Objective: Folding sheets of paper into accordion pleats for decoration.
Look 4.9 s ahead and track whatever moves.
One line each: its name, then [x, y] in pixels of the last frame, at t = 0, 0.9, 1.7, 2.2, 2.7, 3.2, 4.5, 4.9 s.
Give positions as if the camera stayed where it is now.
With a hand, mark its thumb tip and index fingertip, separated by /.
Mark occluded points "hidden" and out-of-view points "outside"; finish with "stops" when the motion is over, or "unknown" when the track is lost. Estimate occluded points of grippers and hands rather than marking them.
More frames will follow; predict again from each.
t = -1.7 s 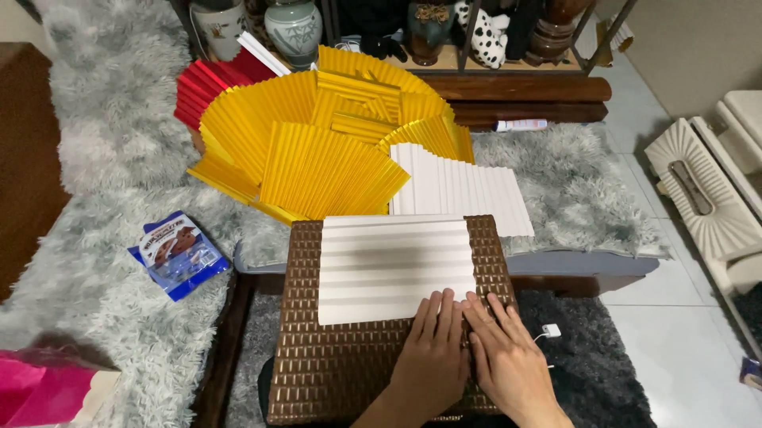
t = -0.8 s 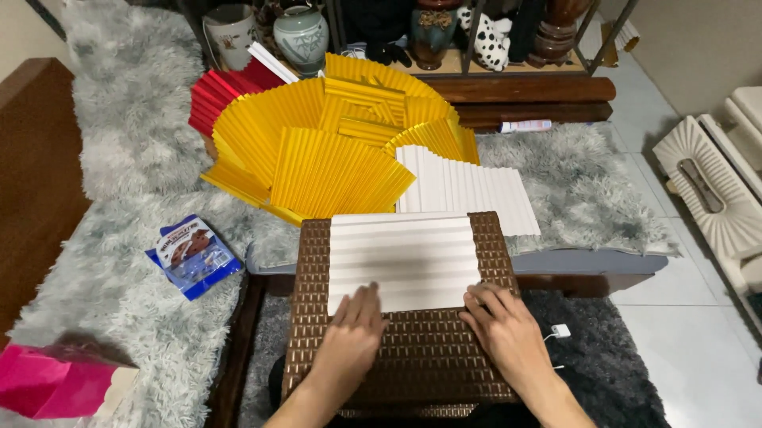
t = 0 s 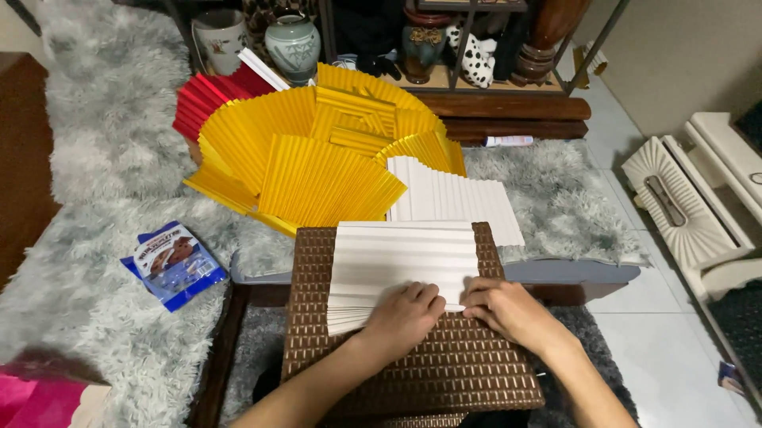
pleated gold and white paper sheet: [402, 269] [399, 263] [406, 261] [405, 256] [406, 253] [405, 251] [447, 200] [429, 175]
left hand: [424, 315]/[429, 309] [380, 313]/[377, 305] [408, 305]/[405, 279] [397, 288]/[403, 281] [397, 289]/[400, 283] [357, 280]/[363, 275] [441, 320]/[441, 287] [394, 297]/[402, 269]
right hand: [468, 315]/[468, 311] [427, 305]/[424, 299] [431, 297]/[430, 290] [427, 290]/[441, 292] [425, 287]/[417, 282] [478, 277]/[464, 267] [451, 243]/[452, 242] [436, 281]/[414, 269]

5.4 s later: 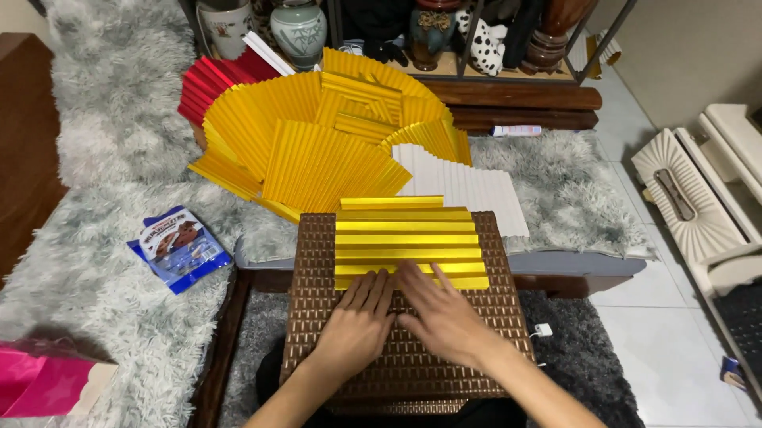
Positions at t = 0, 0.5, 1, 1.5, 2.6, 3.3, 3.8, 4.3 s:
left hand: [393, 316]/[384, 288] [397, 321]/[388, 281] [455, 323]/[454, 286] [354, 320]/[355, 282] [431, 277]/[425, 277] [439, 280]/[427, 278] [411, 282]/[408, 276] [391, 294]/[385, 286]
right hand: [397, 317]/[395, 273] [469, 308]/[465, 275] [474, 306]/[464, 274] [475, 310]/[460, 276] [466, 284]/[465, 283] [470, 278]/[461, 277] [429, 284]/[427, 277] [430, 284]/[428, 281]

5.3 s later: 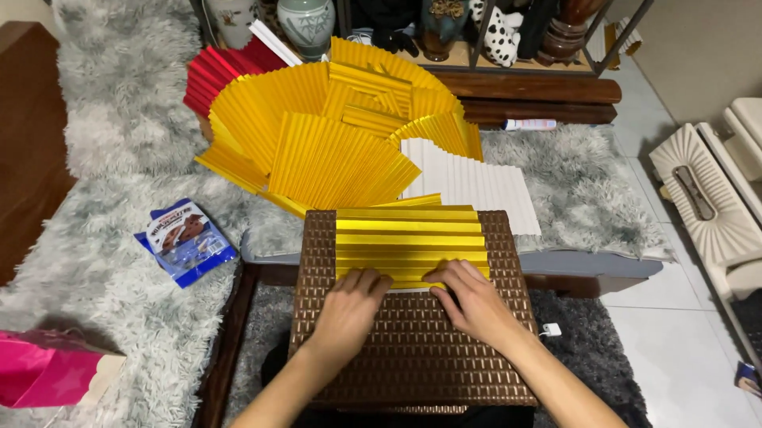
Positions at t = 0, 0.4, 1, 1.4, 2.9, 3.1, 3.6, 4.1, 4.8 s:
pleated gold and white paper sheet: [411, 246] [408, 247] [408, 247] [409, 243] [424, 238] [436, 221] [438, 120] [420, 235] [406, 254]
left hand: [368, 298]/[384, 276] [359, 296]/[363, 288] [355, 290]/[363, 289] [357, 287]/[362, 277] [413, 279]/[414, 278] [427, 279]/[426, 260] [416, 287]/[426, 264] [423, 255]/[435, 216] [396, 291]/[396, 258]
right hand: [435, 290]/[429, 279] [481, 295]/[476, 289] [480, 286]/[473, 285] [480, 285]/[473, 282] [429, 275]/[434, 278] [440, 259]/[441, 257] [430, 263]/[422, 251] [416, 299]/[411, 296] [413, 315]/[398, 301]

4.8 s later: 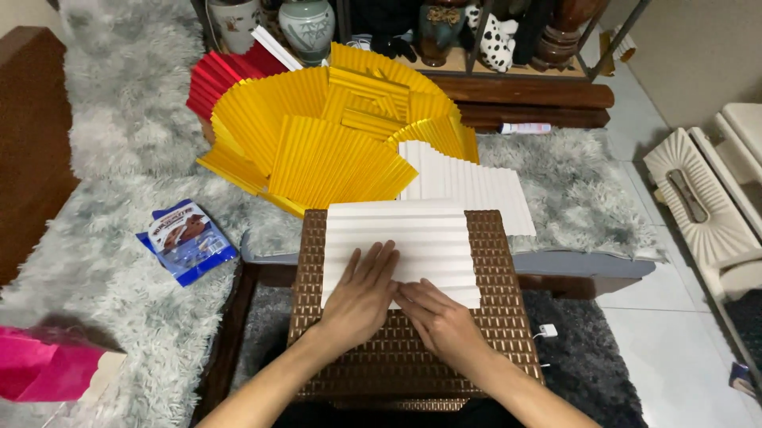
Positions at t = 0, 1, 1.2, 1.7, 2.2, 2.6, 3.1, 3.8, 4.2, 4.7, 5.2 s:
left hand: [392, 286]/[392, 254] [399, 272]/[392, 238] [397, 274]/[389, 238] [401, 273]/[394, 237] [427, 286]/[422, 243] [441, 327]/[420, 278] [373, 329]/[354, 285] [369, 331]/[352, 286] [389, 328]/[355, 281] [441, 331]/[429, 274] [395, 331]/[374, 285]
right hand: [408, 309]/[394, 296] [419, 315]/[420, 278] [392, 321]/[400, 282] [448, 321]/[442, 291] [470, 315]/[462, 286] [478, 323]/[464, 285] [459, 320]/[464, 286] [419, 317]/[411, 284] [459, 313]/[451, 277] stops

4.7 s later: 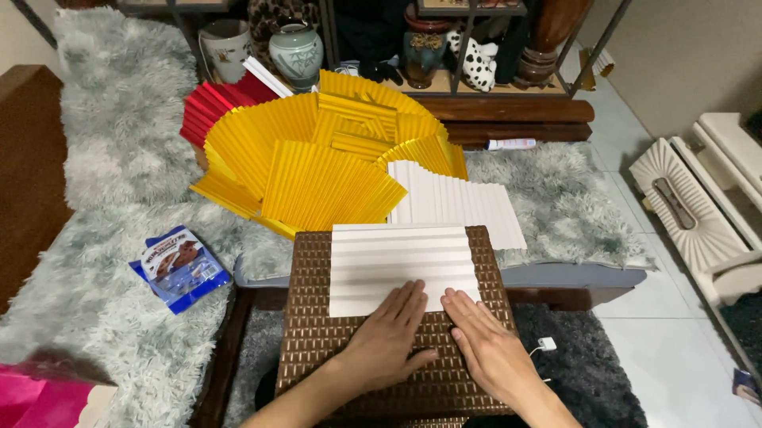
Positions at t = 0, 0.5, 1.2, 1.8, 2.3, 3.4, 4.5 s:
left hand: [437, 353]/[424, 295] [391, 355]/[369, 308] [386, 359]/[363, 309] [469, 328]/[448, 255] [463, 346]/[461, 275] [419, 313]/[417, 304] [418, 315]/[406, 314]
right hand: [454, 332]/[448, 299] [452, 336]/[446, 300] [380, 335]/[367, 284] [442, 320]/[430, 273] [430, 331]/[434, 274] [443, 312]/[440, 308] [444, 316]/[441, 311]

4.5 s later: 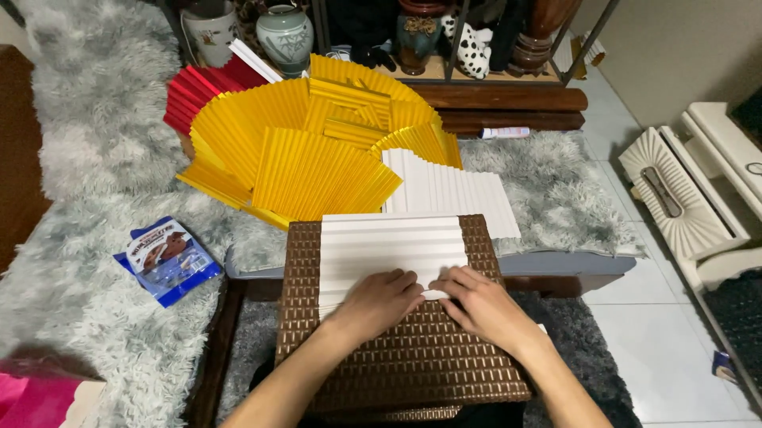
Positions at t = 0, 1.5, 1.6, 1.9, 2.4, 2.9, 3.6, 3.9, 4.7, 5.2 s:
pleated gold and white paper sheet: [392, 259] [395, 251] [395, 250] [395, 253] [394, 249] [393, 246] [389, 244] [396, 241] [409, 230] [461, 100]
left hand: [417, 296]/[405, 296] [349, 303]/[349, 292] [346, 296]/[345, 286] [346, 300]/[346, 291] [337, 296]/[339, 289] [337, 288]/[340, 281] [378, 283]/[379, 286] [404, 273]/[394, 274] [410, 264]/[412, 265] [429, 303]/[445, 296]
right hand: [443, 298]/[439, 293] [410, 292]/[413, 285] [409, 292]/[412, 285] [444, 297]/[443, 288] [462, 294]/[459, 286] [462, 283]/[458, 278] [448, 272]/[449, 271] [449, 267]/[452, 262] [431, 248]/[427, 256] [418, 214]/[419, 203]

